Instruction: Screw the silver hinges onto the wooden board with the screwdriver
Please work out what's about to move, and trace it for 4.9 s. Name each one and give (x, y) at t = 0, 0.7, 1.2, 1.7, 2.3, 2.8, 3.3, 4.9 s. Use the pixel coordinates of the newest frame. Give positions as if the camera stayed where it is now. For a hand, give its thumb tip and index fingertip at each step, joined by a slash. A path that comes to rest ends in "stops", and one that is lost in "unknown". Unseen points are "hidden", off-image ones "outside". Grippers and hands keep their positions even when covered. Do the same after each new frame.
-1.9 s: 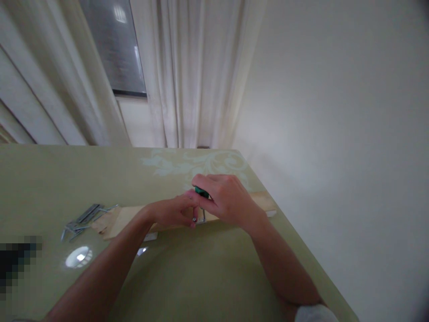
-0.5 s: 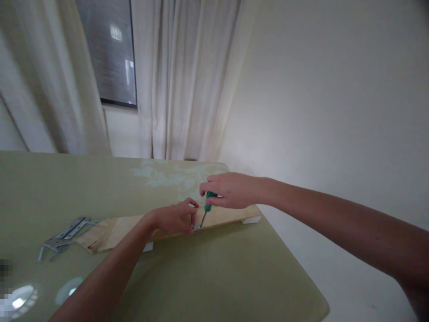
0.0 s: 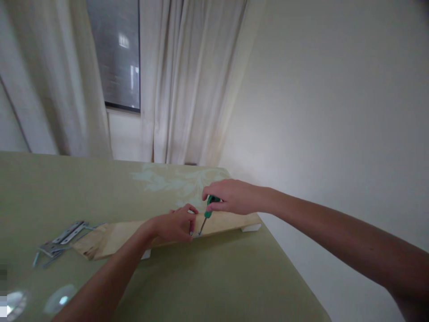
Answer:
right hand: (205, 210)/(205, 204) (202, 209)/(205, 205) (203, 210)/(199, 205) (197, 199)/(207, 200) (202, 202)/(203, 203) (203, 205)/(198, 199) (201, 199)/(195, 189) (209, 206)/(202, 199)

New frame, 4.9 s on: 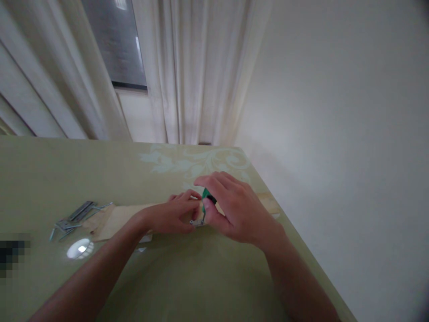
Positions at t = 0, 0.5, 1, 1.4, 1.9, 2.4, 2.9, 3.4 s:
right hand: (204, 199)/(197, 188) (201, 197)/(193, 178) (197, 197)/(195, 175) (204, 198)/(193, 176) (200, 200)/(194, 183) (202, 192)/(199, 178) (202, 198)/(196, 178) (201, 194)/(202, 180)

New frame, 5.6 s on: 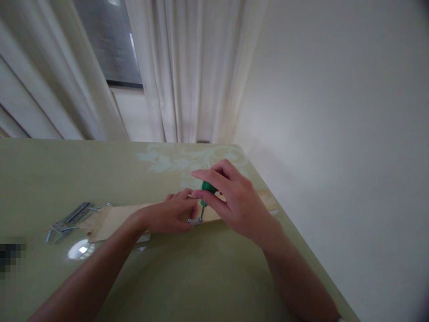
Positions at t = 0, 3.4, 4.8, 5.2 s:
green-handled screwdriver: (206, 196) (209, 193) (202, 204) (203, 206)
left hand: (190, 224)/(192, 219) (198, 225)/(200, 224) (187, 222)/(187, 223) (189, 223)/(189, 222)
right hand: (199, 193)/(190, 176) (204, 190)/(198, 167) (199, 202)/(190, 186) (201, 202)/(190, 186)

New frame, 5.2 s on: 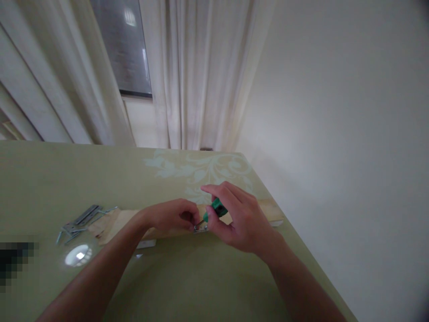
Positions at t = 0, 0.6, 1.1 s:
green-handled screwdriver: (213, 211) (205, 203) (204, 202)
right hand: (211, 208)/(200, 192) (202, 207)/(201, 184) (206, 204)/(198, 182)

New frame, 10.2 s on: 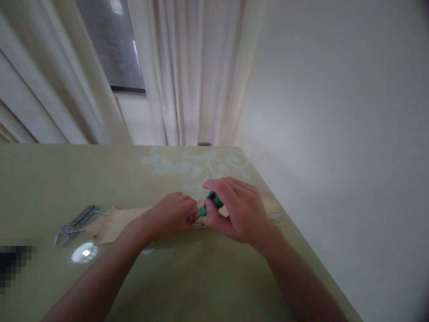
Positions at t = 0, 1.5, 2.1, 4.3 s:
green-handled screwdriver: (208, 205) (217, 203) (212, 198) (209, 207)
left hand: (192, 219)/(190, 223) (191, 218)/(188, 226) (187, 219)/(189, 228) (92, 210)/(94, 208)
right hand: (208, 201)/(203, 193) (207, 191)/(219, 194) (210, 194)/(205, 181) (204, 201)/(201, 186)

